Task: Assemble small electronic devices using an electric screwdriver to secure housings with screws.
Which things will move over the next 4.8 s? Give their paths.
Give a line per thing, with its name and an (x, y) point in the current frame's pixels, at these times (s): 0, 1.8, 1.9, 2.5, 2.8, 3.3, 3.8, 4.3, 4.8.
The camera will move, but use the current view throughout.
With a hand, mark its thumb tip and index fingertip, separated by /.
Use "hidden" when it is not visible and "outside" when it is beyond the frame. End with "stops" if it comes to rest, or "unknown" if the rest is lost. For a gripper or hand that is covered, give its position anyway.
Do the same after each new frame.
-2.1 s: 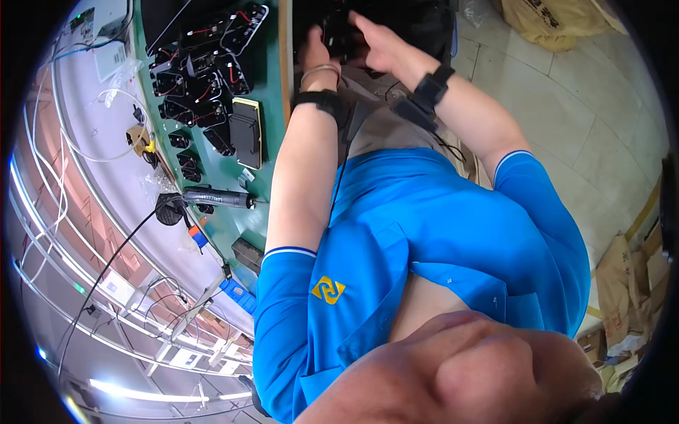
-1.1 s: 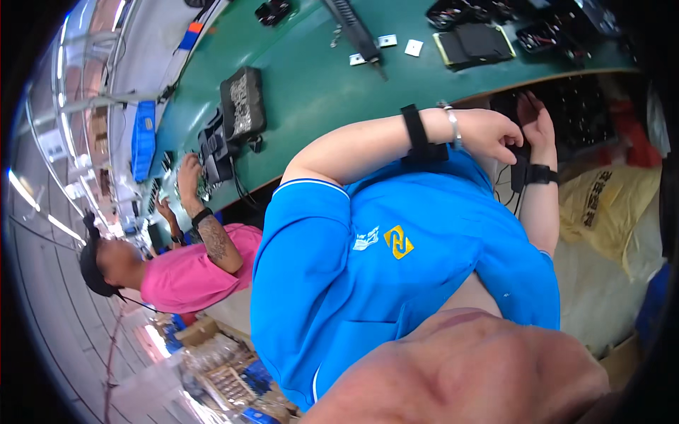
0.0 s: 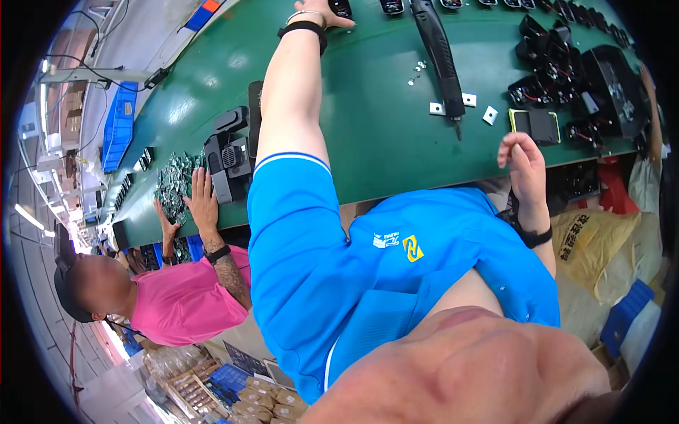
black plastic housings pair: (339, 8) (382, 10) (389, 11) outside outside (363, 29) (550, 157) (551, 229) (562, 165)
black plastic housing: (393, 5) outside outside (560, 141) (585, 203) hidden hidden hidden hidden
left hand: (348, 28)/outside (391, 4)/outside (388, 4)/outside outside outside (333, 19)/(333, 21) (517, 141)/(522, 123) (558, 230)/(561, 215) (574, 172)/(568, 154)
right hand: (511, 144)/(504, 140) (436, 7)/outside (439, 6)/outside (609, 186)/(632, 165) (580, 211)/(598, 208) (573, 154)/(588, 161) (590, 181)/(592, 182) (571, 251)/(560, 213) (578, 182)/(574, 173)

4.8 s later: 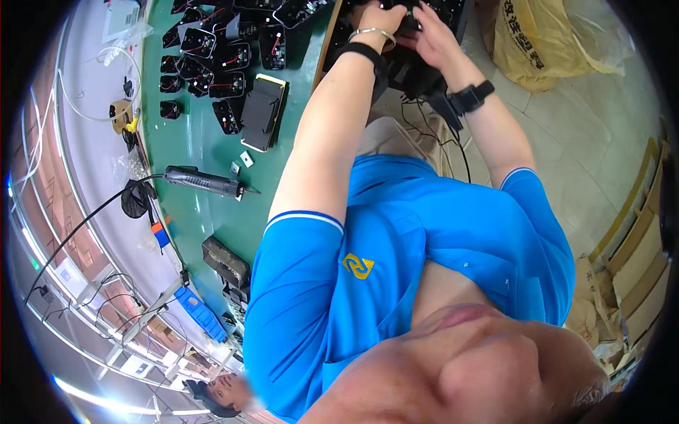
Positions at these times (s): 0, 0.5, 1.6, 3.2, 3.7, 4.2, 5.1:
left hand: (401, 10)/(381, 6) (440, 123)/(437, 96) (289, 233)/(279, 202) (262, 421)/outside unknown
right hand: (413, 12)/(410, 6) outside (275, 373)/(279, 367) (256, 407)/(248, 399) (253, 420)/(230, 412) (157, 272)/(130, 252) outside

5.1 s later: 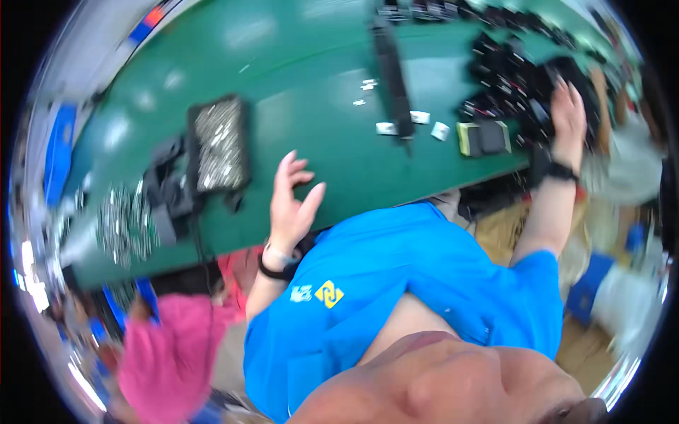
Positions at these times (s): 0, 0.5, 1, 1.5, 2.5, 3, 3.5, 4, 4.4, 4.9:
black electric screwdriver: (393, 79) (393, 79) (393, 79) (393, 79) (393, 79) (393, 79) (379, 80) (432, 84) (474, 123) (491, 141)
small metal plate with hole: (386, 128) (386, 128) (386, 132) (381, 132) (371, 131) (373, 129) (371, 132) (388, 128) (390, 129) (377, 131)
left hand: (321, 188)/(293, 154) (329, 192)/(320, 156) (383, 152)/(386, 122) (399, 130)/(391, 120) (375, 137)/(375, 128) (373, 135)/(374, 119) (374, 137)/(373, 122) (393, 136)/(388, 123) (394, 136)/(392, 124) (384, 138)/(380, 127)
right hand: (567, 89)/(558, 81) (427, 70)/(438, 48) (597, 154)/(598, 155) (584, 126)/(583, 138) (568, 128)/(579, 132) (462, 80)/(488, 56) (367, 74)/(388, 47) (422, 64)/(421, 42) (451, 124)/(473, 80) (456, 137)/(487, 104)

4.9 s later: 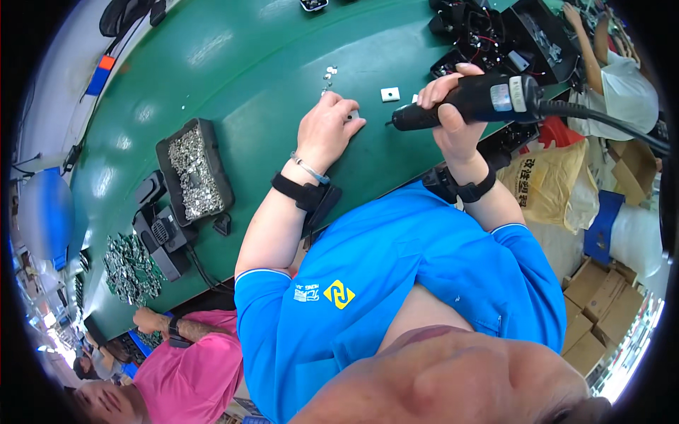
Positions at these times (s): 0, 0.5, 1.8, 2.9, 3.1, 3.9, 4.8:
black electric screwdriver: (472, 103) (470, 98) (461, 75) (500, 98) (497, 102) (500, 135) (521, 79)
small screw: hidden hidden hidden (383, 123) (386, 127) (396, 143) (407, 94)
left hand: (362, 121)/(356, 110) (340, 111)/(329, 92) (307, 84)/(307, 79) (371, 118)/(382, 121) (375, 120)/(386, 126) (384, 139)/(391, 131) (271, 22)/(263, 20)
right hand: (435, 105)/(461, 64) (441, 92)/(459, 51) (415, 84)/(436, 52) (520, 96)/(524, 42) (524, 101)/(527, 44) (551, 153)/(559, 86) (538, 92)/(539, 36)

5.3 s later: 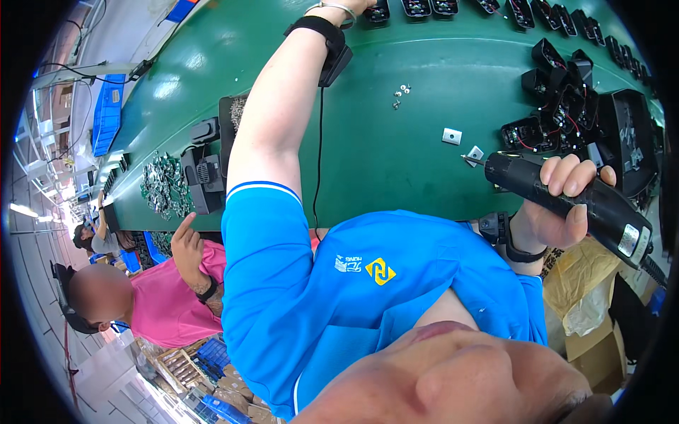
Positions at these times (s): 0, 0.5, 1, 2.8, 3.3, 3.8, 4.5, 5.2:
black electric screwdriver: (573, 199) (566, 201) (565, 210) (491, 181) (491, 177) (479, 177) (550, 239) (555, 242)
black plastic housing: (377, 12) (377, 12) (373, 10) (409, 160) (408, 161) (407, 162) (366, 103) hidden
small metal plate with hole: hidden hidden hidden (412, 151) (413, 152) (413, 154) (372, 86) hidden
small screw: (464, 157) (456, 160) (453, 167) (398, 160) (400, 159) hidden hidden hidden
left hand: (374, 4)/(369, 4) outside (382, 18)/outside (413, 177)/(419, 126) unknown
right hand: (579, 214)/(613, 166) (572, 218)/(608, 167) (574, 224)/(611, 175) (508, 186)/(549, 130) (501, 175)/(541, 121) (475, 167)/(522, 116) (559, 253)/(608, 215) (559, 244)/(599, 210)

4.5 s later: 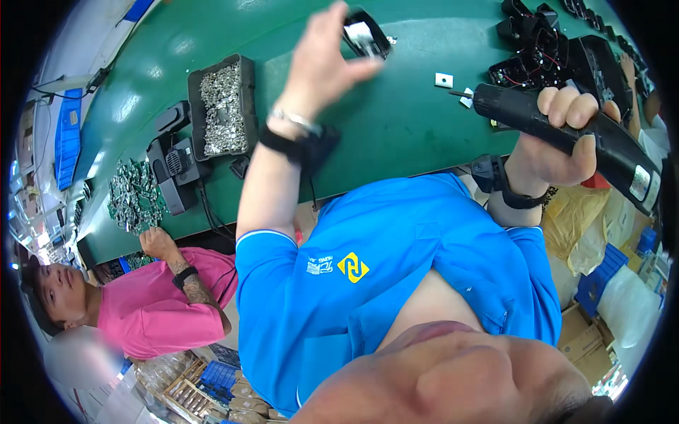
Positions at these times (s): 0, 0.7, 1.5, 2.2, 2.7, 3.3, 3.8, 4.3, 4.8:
black electric screwdriver: (573, 135) (570, 149) (568, 147) (571, 138) (570, 127) (567, 125) (565, 123) (564, 115) (568, 118)
black plastic housing: (365, 36) hidden hidden hidden outside stops
small metal plate with hole: (443, 81) (443, 81) (442, 77) hidden hidden hidden hidden hidden outside
left hand: (377, 59)/(355, 8) (376, 57)/(373, 43) (431, 84)/(432, 66) outside outside outside outside outside outside
right hand: (586, 145)/(612, 101) (575, 149)/(598, 112) (579, 149)/(603, 115) (575, 134)/(593, 101) (568, 122)/(586, 92) unknown

